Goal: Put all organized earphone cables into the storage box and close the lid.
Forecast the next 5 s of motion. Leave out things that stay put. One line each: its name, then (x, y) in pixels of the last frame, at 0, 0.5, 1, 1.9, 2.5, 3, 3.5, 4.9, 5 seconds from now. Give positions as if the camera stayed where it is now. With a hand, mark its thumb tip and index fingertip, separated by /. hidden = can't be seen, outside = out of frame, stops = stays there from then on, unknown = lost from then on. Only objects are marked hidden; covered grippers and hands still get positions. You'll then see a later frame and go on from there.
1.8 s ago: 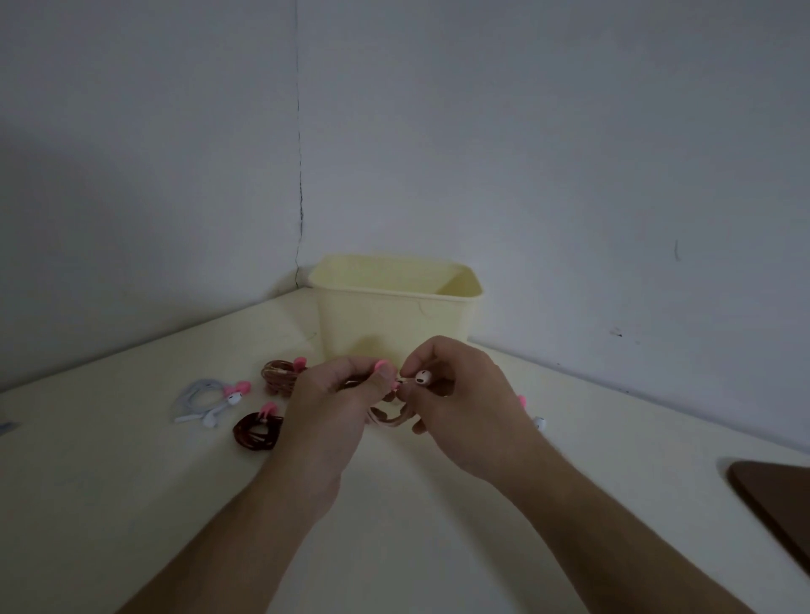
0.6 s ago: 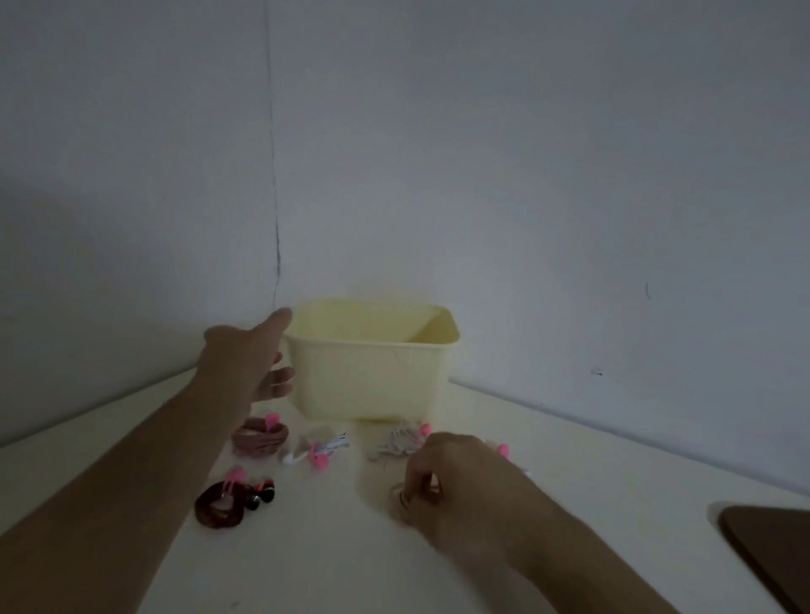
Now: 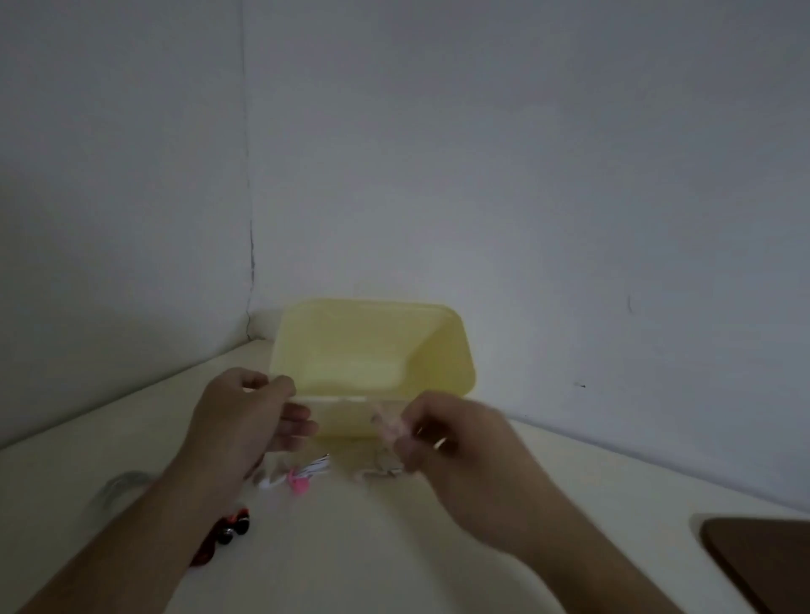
pale yellow storage box: (373, 365) (381, 363) (375, 363) (357, 372) (357, 367) (371, 372) stops
beige earphone bundle: (391, 428) (303, 393) (270, 414) stops
white earphone bundle: (383, 468) (383, 468) (362, 465) (345, 341) (279, 431) stops
white earphone bundle: (491, 478) (491, 478) (491, 478) (491, 478) (491, 478) (481, 475) (456, 467) hidden hidden
left hand: (288, 390)/(282, 390) (291, 421)/(271, 435) (288, 384)/(277, 417) (280, 403)/(266, 430) (278, 410)/(265, 438) (280, 405)/(274, 433) (279, 406)/(272, 436) (291, 380)/(286, 419) (289, 380)/(279, 420)
right hand: (384, 425)/(405, 452) (310, 392)/(335, 409) (387, 450)/(382, 465) (379, 339)/(377, 367) (387, 397)/(378, 409) (455, 472)/(478, 470) (447, 467)/(458, 487) (328, 441)/(318, 451) (297, 480)/(296, 476)

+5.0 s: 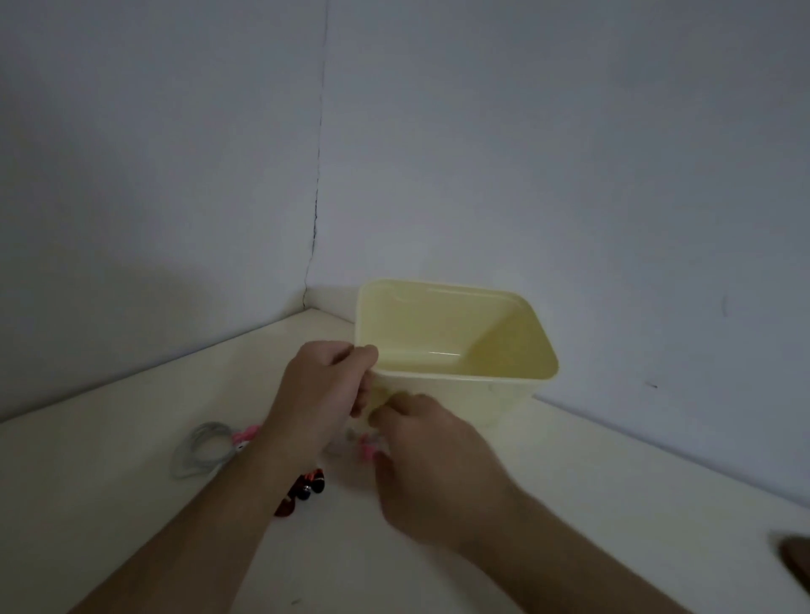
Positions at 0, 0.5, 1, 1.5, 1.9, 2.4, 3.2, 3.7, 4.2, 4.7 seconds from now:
pale yellow storage box: (453, 351) (456, 347) (482, 361) (451, 375) (464, 373) (466, 370) (475, 376) (451, 380) (468, 381) (467, 368)
white earphone bundle: (358, 447) (413, 429) (402, 365) hidden hidden hidden (402, 394) stops
red and black earphone bundle: (299, 491) (299, 491) (299, 491) (299, 491) (278, 486) (316, 510) (441, 372) (439, 394) stops
pinkish brown earphone bundle: hidden hidden hidden hidden (308, 430) (308, 430) (308, 430) (308, 430) (297, 428) (433, 391)
left hand: (372, 349)/(363, 388) (365, 373)/(353, 405) (377, 396)/(366, 430) (370, 360)/(355, 400) (378, 359)/(359, 405) (379, 360)/(364, 405) (375, 395)/(353, 432) (382, 361)/(360, 403) (396, 365)/(367, 372) (394, 375)/(368, 380)
right hand: (383, 448)/(377, 443) (407, 416)/(423, 430) (406, 370)/(409, 374) (468, 338)/(432, 333) (250, 503)/(280, 464) (336, 491)/(327, 505) (459, 366)/(451, 365) (481, 353)/(446, 366) (295, 428)/(304, 418) (465, 449)/(486, 451)

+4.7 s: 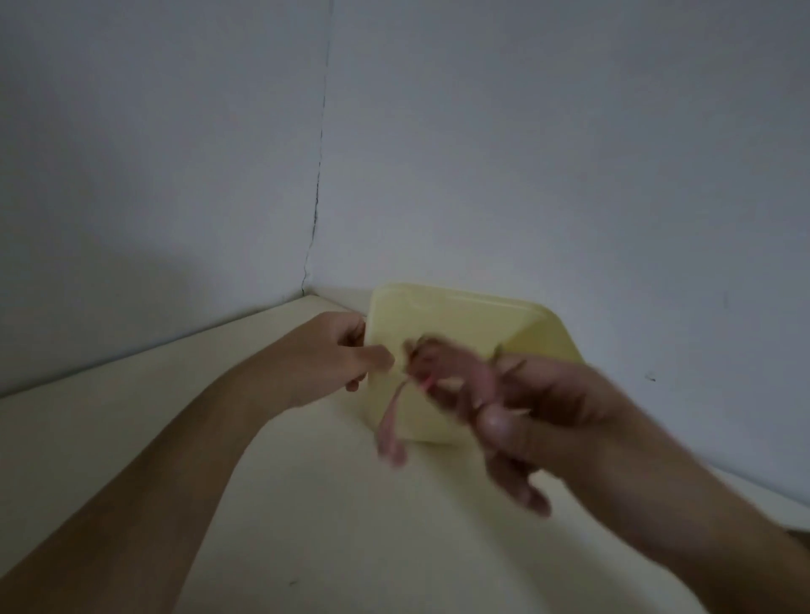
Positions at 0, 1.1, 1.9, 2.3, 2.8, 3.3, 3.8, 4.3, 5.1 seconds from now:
pale yellow storage box: (471, 354) (492, 371) (495, 376) (503, 393) (491, 388) (497, 393) (527, 406) stops
brown box lid: (769, 538) (769, 538) (769, 538) (769, 538) (769, 538) outside outside outside outside
pinkish brown earphone bundle: (440, 373) hidden (496, 397) (496, 397) (496, 397) hidden hidden hidden hidden
grey-white earphone coil: (196, 423) (196, 423) (347, 501) (498, 349) hidden hidden hidden hidden hidden
left hand: (398, 360)/(371, 364) (408, 350)/(379, 379) (415, 371)/(385, 387) (422, 415)/(391, 424) (409, 374)/(376, 396) (389, 323)/(379, 368) (406, 408)/(398, 429) (482, 520)/(446, 497) (498, 517)/(477, 522)
right hand: (471, 432)/(492, 435) (403, 439)/(370, 446) (370, 511)/(377, 509) (508, 359)/(509, 359) (574, 361)/(524, 361) (799, 559)/outside outside/(797, 575) (674, 555)/(684, 579) (629, 574)/(617, 537)

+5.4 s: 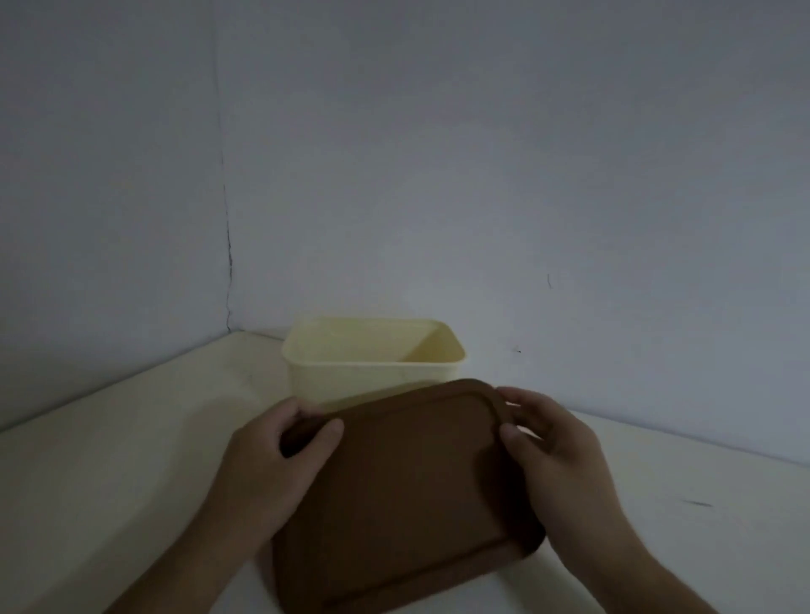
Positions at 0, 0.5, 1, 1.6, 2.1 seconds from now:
brown box lid: (405, 496) (375, 317) (378, 342) stops
left hand: (346, 422)/(333, 426) (292, 324)/(284, 296) (305, 339)/(304, 324) (288, 351)/(296, 317) (294, 326)/(302, 310)
right hand: (508, 437)/(495, 401) (453, 294)/(443, 277) (459, 342)/(443, 321) (454, 337)/(433, 315) (471, 308)/(472, 296)

